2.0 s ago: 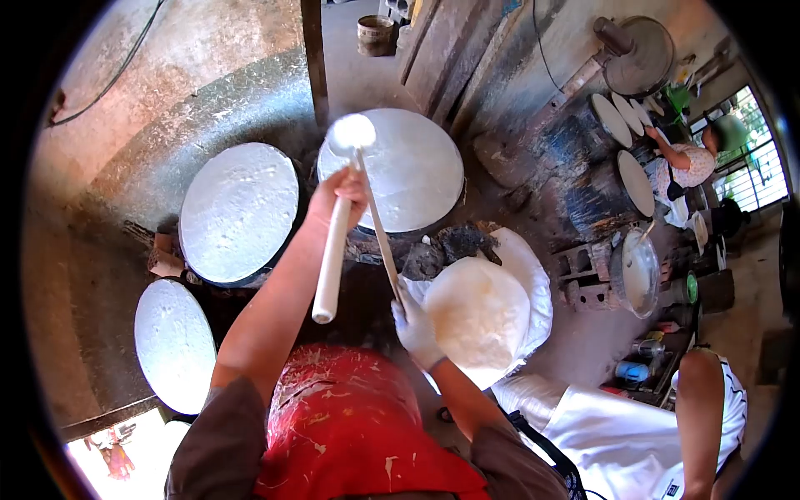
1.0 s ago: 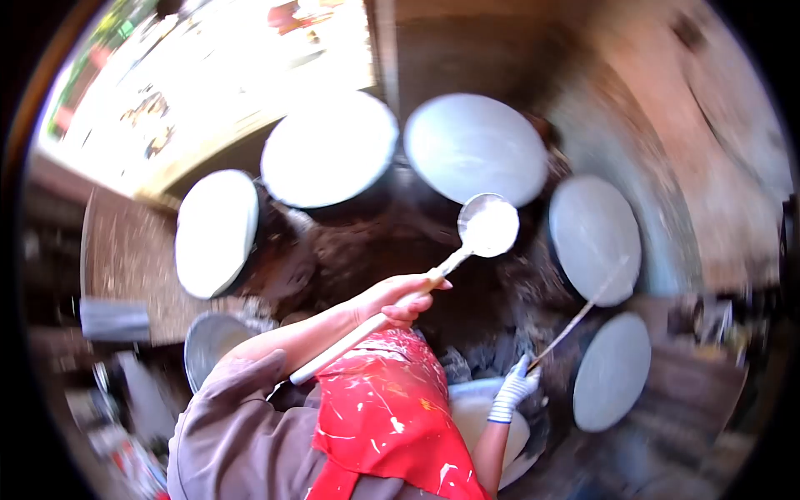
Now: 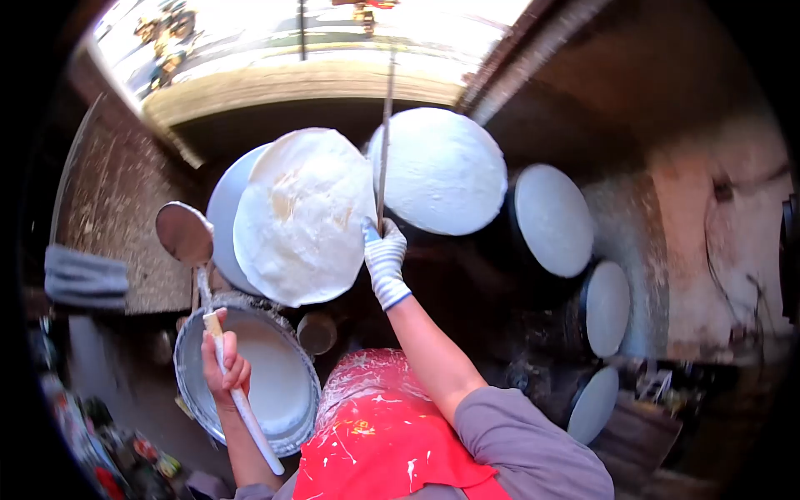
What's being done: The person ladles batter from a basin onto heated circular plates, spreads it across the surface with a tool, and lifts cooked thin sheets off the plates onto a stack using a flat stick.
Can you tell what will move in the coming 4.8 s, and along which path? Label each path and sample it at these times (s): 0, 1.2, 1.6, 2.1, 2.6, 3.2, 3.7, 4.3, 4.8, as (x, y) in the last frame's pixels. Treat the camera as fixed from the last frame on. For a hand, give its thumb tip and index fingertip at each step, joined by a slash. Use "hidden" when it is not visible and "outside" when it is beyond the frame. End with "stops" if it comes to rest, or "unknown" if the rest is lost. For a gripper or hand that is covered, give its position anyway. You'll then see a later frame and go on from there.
metal ladle with white handle: (218, 335) (555, 345) (558, 352) (477, 346) (246, 393) (271, 381) (201, 431) (206, 445) (223, 427)
long flat wooden stick: (385, 147) (474, 433) (479, 428) (522, 436) (321, 364) (259, 367) (220, 397) (217, 354) (190, 336)
thin round cooked sheet: (305, 216) (498, 457) (474, 456) (474, 456) hidden hidden hidden hidden hidden
left hand: (204, 333)/(222, 312) (557, 337)/(561, 344) (553, 352)/(558, 357) (476, 339)/(487, 338) (238, 387)/(250, 378) (257, 369)/(265, 371) (186, 427)/(187, 410) (196, 440)/(200, 426) (211, 424)/(216, 414)
right hand: (368, 222)/(372, 227) (462, 473)/(472, 470) (449, 457)/(463, 453) (485, 440)/(480, 437) (383, 410)/(373, 385) (281, 376)/(278, 368) (317, 407)/(286, 390) (317, 409)/(296, 387) (277, 403)/(263, 375)

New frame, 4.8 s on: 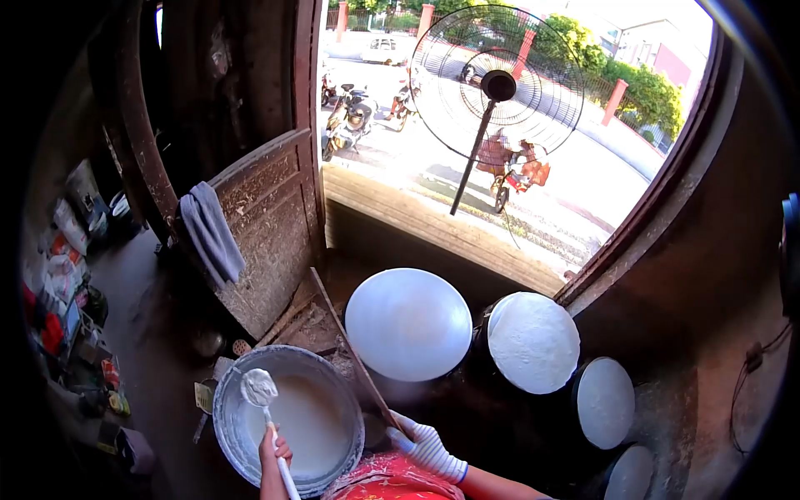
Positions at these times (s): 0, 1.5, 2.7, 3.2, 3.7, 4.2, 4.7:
metal ladle with white handle: (274, 437) (436, 315) (370, 323) (369, 339) (364, 353) (355, 367) (350, 384)
long flat wooden stick: (355, 356) (472, 361) (460, 319) (439, 305) (420, 306) (407, 319) (408, 332)
left hand: (266, 427)/(276, 425) (433, 328)/(435, 311) (378, 319)/(371, 303) (378, 327)/(369, 317) (371, 336)/(362, 331) (356, 353)/(356, 354) (347, 372)/(350, 372)
right hand: (392, 432)/(390, 412) (458, 413)/(471, 400) (448, 357)/(454, 350) (448, 344)/(450, 338) (446, 336)/(444, 331) (452, 341)/(446, 335) (457, 339)/(450, 335)

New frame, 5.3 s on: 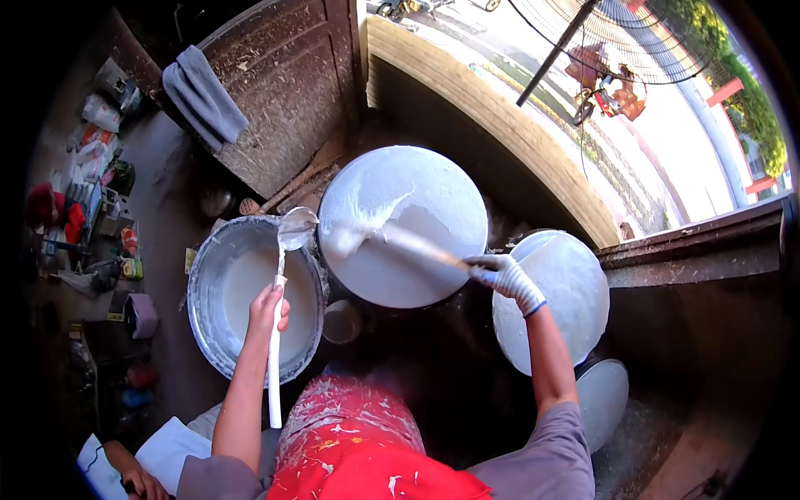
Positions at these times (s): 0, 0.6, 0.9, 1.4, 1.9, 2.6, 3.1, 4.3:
metal ladle with white handle: (278, 304) (286, 322) (282, 323) (248, 298) (224, 320) (227, 319) (254, 331) (294, 345)
long flat wooden stick: (419, 246) (463, 240) (394, 282) (337, 268) (336, 282) (373, 318) (412, 315) (432, 312)
left hand: (279, 287)/(287, 284) (289, 306)/(296, 303) (287, 311)/(294, 307) (244, 296)/(265, 286) (228, 313)/(229, 298) (221, 310)/(237, 304) (246, 323)/(267, 314) (284, 342)/(305, 333)
right hand: (475, 268)/(471, 257) (476, 298)/(478, 287) (438, 336)/(441, 321) (320, 337)/(334, 320) (319, 340)/(314, 333) (377, 369)/(368, 368) (423, 371)/(413, 379) (469, 359)/(460, 371)

